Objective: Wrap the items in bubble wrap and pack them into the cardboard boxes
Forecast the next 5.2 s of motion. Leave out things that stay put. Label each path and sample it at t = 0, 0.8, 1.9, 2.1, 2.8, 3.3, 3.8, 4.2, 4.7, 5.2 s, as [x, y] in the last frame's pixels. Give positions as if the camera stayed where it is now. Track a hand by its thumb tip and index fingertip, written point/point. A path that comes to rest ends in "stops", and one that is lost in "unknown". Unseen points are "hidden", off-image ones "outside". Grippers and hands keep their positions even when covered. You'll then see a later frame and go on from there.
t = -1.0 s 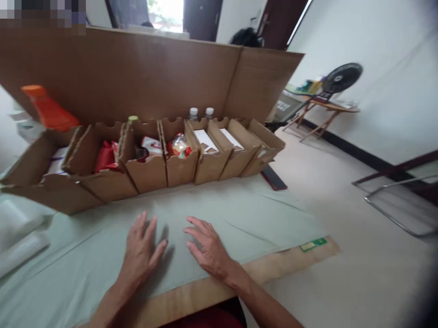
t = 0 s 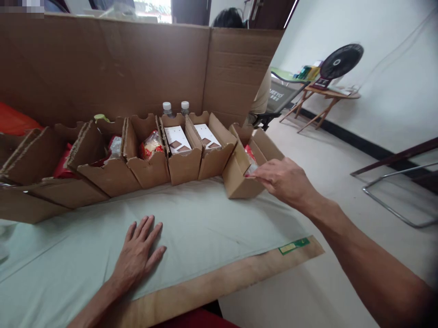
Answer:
cardboard box with red snack packets: [252, 164] [205, 172] stops
short bubble wrap sheet: outside outside outside outside outside outside outside outside outside [118, 258]
left hand: [160, 245]/[161, 225] [171, 244]/[157, 215] [172, 265]/[172, 235] [158, 315]/[168, 281] outside outside unknown
right hand: [255, 176]/[248, 178] [253, 203]/[253, 187] [211, 220]/[219, 204] [179, 251]/[176, 235] unknown

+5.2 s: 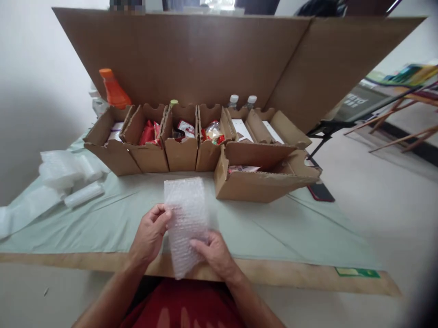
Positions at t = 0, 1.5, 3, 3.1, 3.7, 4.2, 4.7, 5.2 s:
short bubble wrap sheet: [186, 223] [197, 222] [191, 220] [191, 222] [190, 216] [190, 214] [195, 221] [196, 224]
left hand: [169, 212]/[166, 216] [175, 240]/[178, 223] [184, 194]/[190, 180] [180, 211]/[191, 197] [176, 235]/[181, 225] [178, 235]/[179, 219] [180, 230]/[183, 221] [183, 229]/[187, 220]
right hand: [185, 248]/[179, 236] [230, 235]/[225, 226] [202, 251]/[203, 228] [202, 248]/[198, 235] [209, 246]/[206, 234] [196, 239]/[188, 234] [201, 234]/[196, 227] [200, 236]/[195, 228]

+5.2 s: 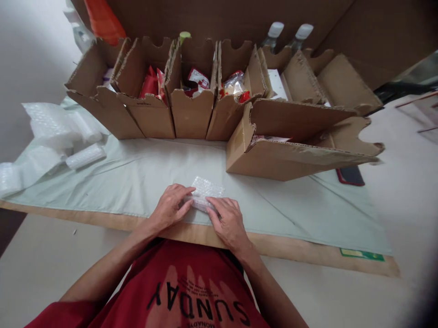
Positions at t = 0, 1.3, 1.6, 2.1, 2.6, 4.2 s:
cardboard box with red snack packets: [298, 142] [298, 142] [298, 142] [298, 142] [298, 142] [291, 168]
short bubble wrap sheet: [205, 194] [230, 227] outside [345, 133] [302, 142] [293, 167]
left hand: [191, 199]/[196, 190] [226, 230]/[230, 216] [224, 199]/[227, 193] [229, 202]/[236, 196] [225, 190]/[221, 159] unknown
right hand: [209, 207]/[204, 198] [248, 228]/[238, 224] outside [294, 147]/[296, 152] [389, 171]/[402, 153] [290, 202]/[305, 187]

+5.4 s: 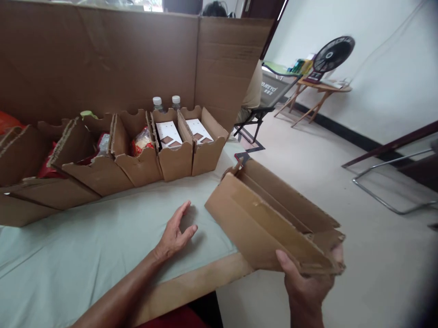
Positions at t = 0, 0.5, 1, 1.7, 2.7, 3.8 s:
cardboard box with red snack packets: [274, 220] [260, 160] [240, 138] [236, 135] [229, 133] [229, 133]
cardboard box with white carton: [204, 140] [204, 140] [204, 140] [204, 140] [201, 138] [209, 217]
left hand: [196, 225]/[190, 202] [195, 227]/[200, 219] [195, 226]/[201, 219] [195, 226]/[204, 221] [194, 227]/[201, 221] [171, 231]/[165, 206]
right hand: [271, 245]/[327, 231] [256, 176]/[300, 167] [229, 156]/[259, 140] [221, 151]/[250, 135] [207, 152]/[205, 148] [217, 245]/[226, 237]

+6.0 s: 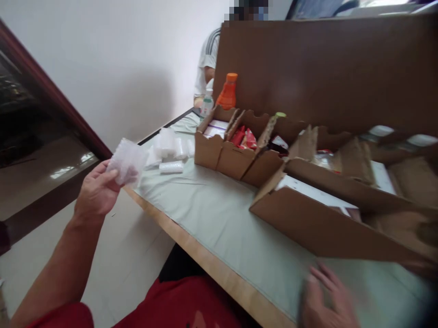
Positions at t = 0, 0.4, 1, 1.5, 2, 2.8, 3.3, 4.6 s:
long bubble wrap strip: [129, 163] [293, 308] [309, 287] [282, 271] [281, 270] [277, 271] [268, 264] [223, 235]
left hand: [120, 170]/[122, 164] [282, 291]/[273, 280] [264, 265]/[273, 255] [234, 229]/[232, 209] [255, 257]/[263, 235] [246, 264]/[256, 250] [222, 235]/[218, 224] [230, 196]/[237, 185]
right hand: [298, 275]/[298, 263] outside/[265, 281] [324, 288]/[315, 277] [329, 289]/[319, 275] [280, 270]/[276, 249] [288, 293]/[288, 269] [333, 294]/[332, 288] [212, 298]/[207, 278]

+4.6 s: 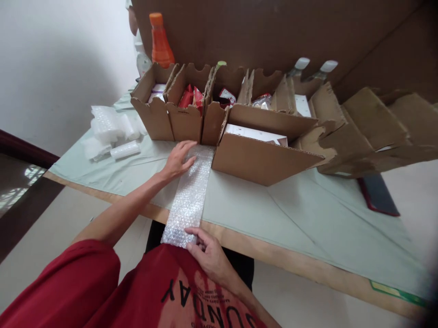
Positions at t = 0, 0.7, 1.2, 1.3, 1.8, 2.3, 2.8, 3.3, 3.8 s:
long bubble wrap strip: [190, 195] [195, 183] [194, 181] [194, 180] [192, 178] [192, 176] [194, 185] stops
left hand: [191, 160]/[195, 147] [178, 211]/[176, 192] [177, 211]/[172, 188] [176, 215]/[176, 194] [176, 207]/[182, 200] [179, 198]/[183, 189] [179, 199]/[184, 192] [181, 204]/[185, 192] [184, 203]/[187, 189]
right hand: [187, 245]/[183, 233] [202, 230]/[205, 213] [192, 224]/[185, 214] [193, 222]/[185, 214] [193, 211]/[188, 202] [195, 210]/[189, 203] [200, 205]/[197, 198] [200, 203]/[195, 194] [197, 203]/[193, 194]

